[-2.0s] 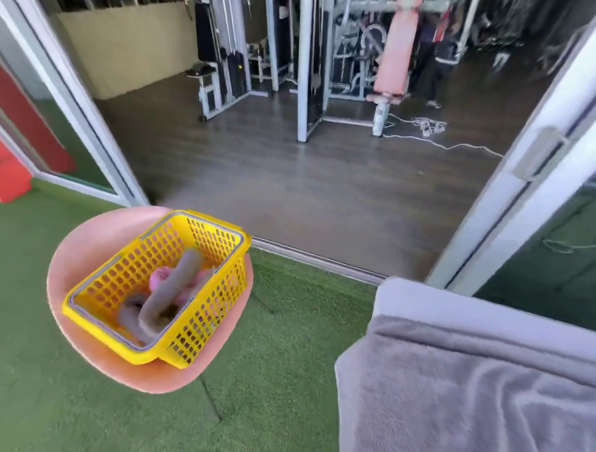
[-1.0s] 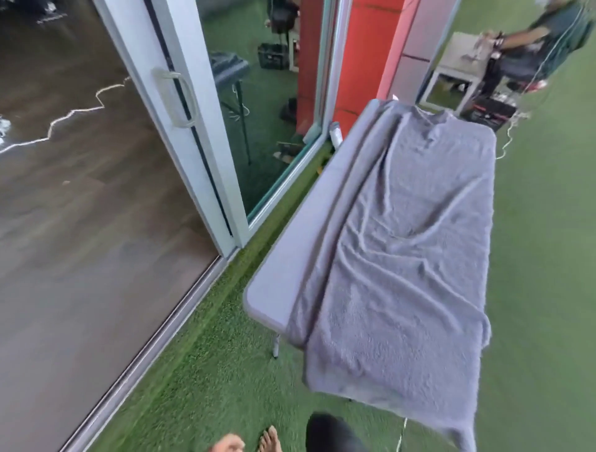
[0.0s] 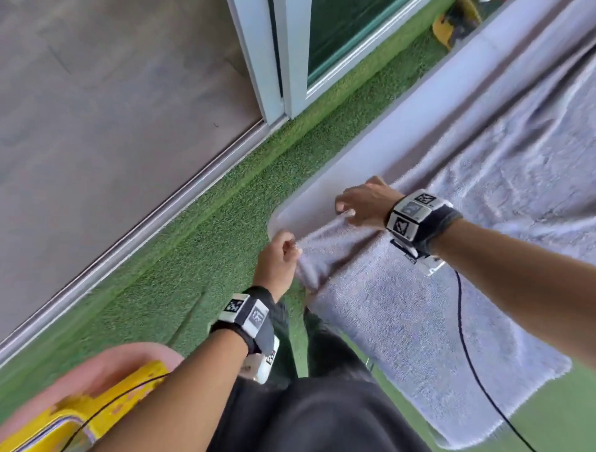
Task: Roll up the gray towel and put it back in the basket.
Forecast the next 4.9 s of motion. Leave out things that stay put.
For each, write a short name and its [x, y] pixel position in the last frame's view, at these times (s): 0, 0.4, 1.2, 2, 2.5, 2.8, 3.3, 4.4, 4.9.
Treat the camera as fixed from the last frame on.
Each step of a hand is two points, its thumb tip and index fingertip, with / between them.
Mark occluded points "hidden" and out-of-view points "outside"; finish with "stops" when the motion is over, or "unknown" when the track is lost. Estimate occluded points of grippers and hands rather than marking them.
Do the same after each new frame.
large gray towel: [484, 200] [469, 226] [419, 110] [419, 110] [419, 110] [419, 110] [419, 110] [419, 110] [497, 86]
left hand: [296, 247]/[296, 239] [253, 209]/[257, 205] unknown
right hand: [344, 216]/[336, 211] [354, 126]/[349, 124] unknown

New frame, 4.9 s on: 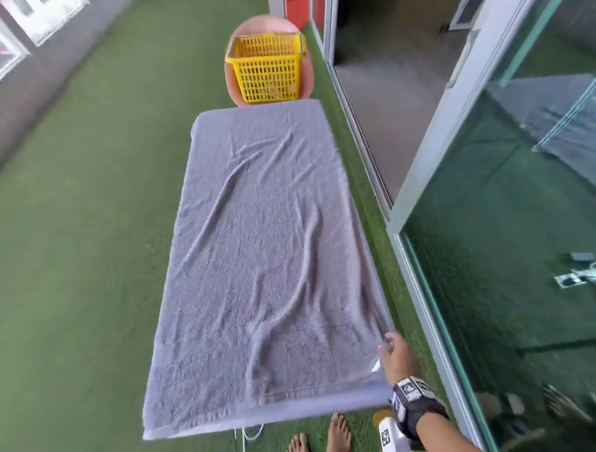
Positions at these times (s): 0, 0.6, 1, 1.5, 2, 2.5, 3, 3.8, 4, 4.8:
large gray towel: [321, 298] [265, 262] [269, 266] [269, 262] [269, 257] [268, 257] [268, 258] [264, 248] stops

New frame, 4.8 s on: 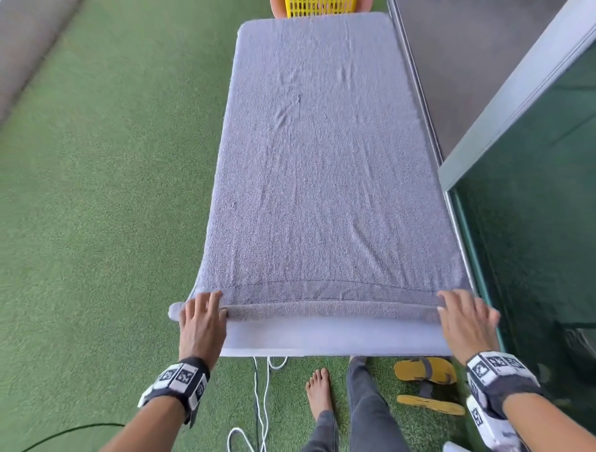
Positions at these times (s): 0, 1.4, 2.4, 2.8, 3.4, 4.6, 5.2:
large gray towel: [328, 172] [332, 169] [335, 178] [331, 183] [332, 187] [333, 191] [337, 209]
left hand: [220, 313]/[219, 302] [226, 317]/[237, 302] [235, 348]/[246, 327] [235, 323]/[243, 327] [241, 337]/[245, 336] [248, 344]/[246, 311] [246, 333]/[249, 337]
right hand: [445, 313]/[442, 304] [433, 322]/[424, 308] [439, 351]/[429, 328] [436, 323]/[426, 325] [429, 332]/[424, 322] [422, 328]/[421, 297] [430, 336]/[422, 324]

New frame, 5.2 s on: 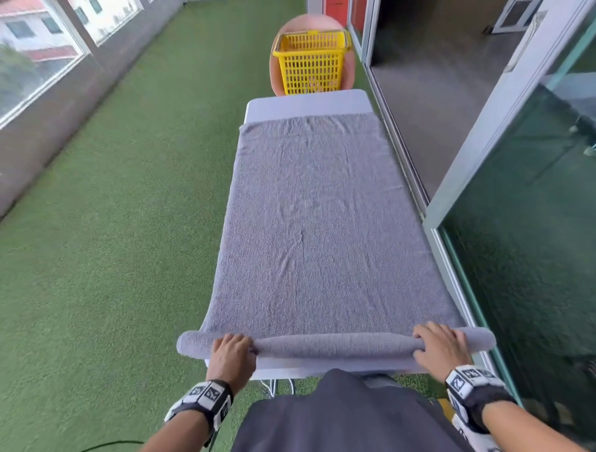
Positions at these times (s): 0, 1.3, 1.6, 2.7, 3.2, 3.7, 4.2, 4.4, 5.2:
large gray towel: [328, 238] [323, 246] [322, 239] [322, 254] [325, 259] [325, 268] [327, 272] [327, 274] [331, 280]
left hand: [251, 352]/[254, 356] [257, 359]/[260, 350] [263, 335]/[254, 315] [262, 342]/[261, 337] [259, 334]/[256, 334] [253, 330]/[260, 321] [257, 327]/[256, 312] [265, 364]/[258, 329] [262, 320]/[255, 297]
right hand: [418, 348]/[411, 338] [413, 349]/[404, 331] [398, 324]/[399, 301] [412, 335]/[403, 320] [410, 331]/[402, 318] [407, 326]/[400, 310] [409, 323]/[401, 304] [399, 347]/[399, 313] [405, 312]/[401, 289]

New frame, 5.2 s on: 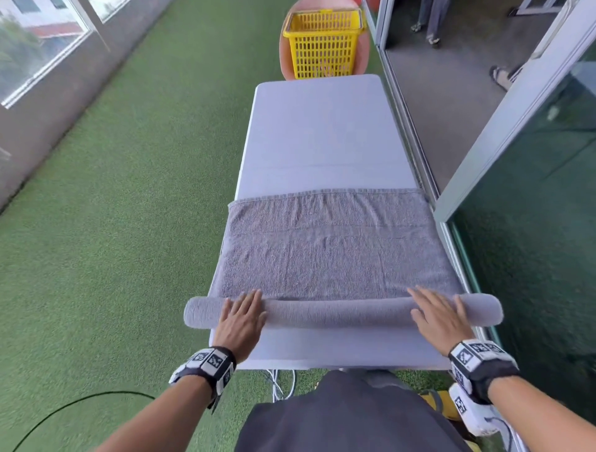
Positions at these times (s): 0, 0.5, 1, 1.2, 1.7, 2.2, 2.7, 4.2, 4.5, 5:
large gray towel: [337, 275] [338, 276] [338, 282] [339, 298] [342, 306] [341, 301] [342, 285] [327, 243] [336, 285] [356, 299]
left hand: [267, 313]/[260, 289] [270, 317]/[262, 292] [271, 320]/[263, 295] [270, 352]/[268, 332] [275, 335]/[269, 324] [278, 315]/[275, 300] [275, 286]/[274, 270] [283, 295]/[270, 292] [338, 317]/[320, 316] [321, 384]/[323, 363]
right hand: [412, 310]/[409, 286] [404, 312]/[403, 283] [405, 313]/[407, 285] [412, 340]/[405, 316] [408, 336]/[402, 309] [403, 316]/[397, 296] [398, 290]/[390, 268] [364, 300]/[393, 281] [345, 301]/[370, 288] [340, 321]/[362, 274]

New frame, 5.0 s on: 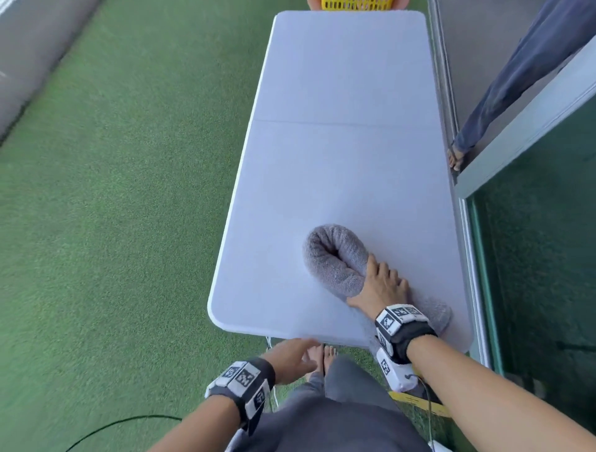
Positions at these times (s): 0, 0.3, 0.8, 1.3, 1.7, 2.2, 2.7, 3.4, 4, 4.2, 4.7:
large gray towel: [361, 280] hidden hidden hidden hidden hidden hidden hidden outside outside outside

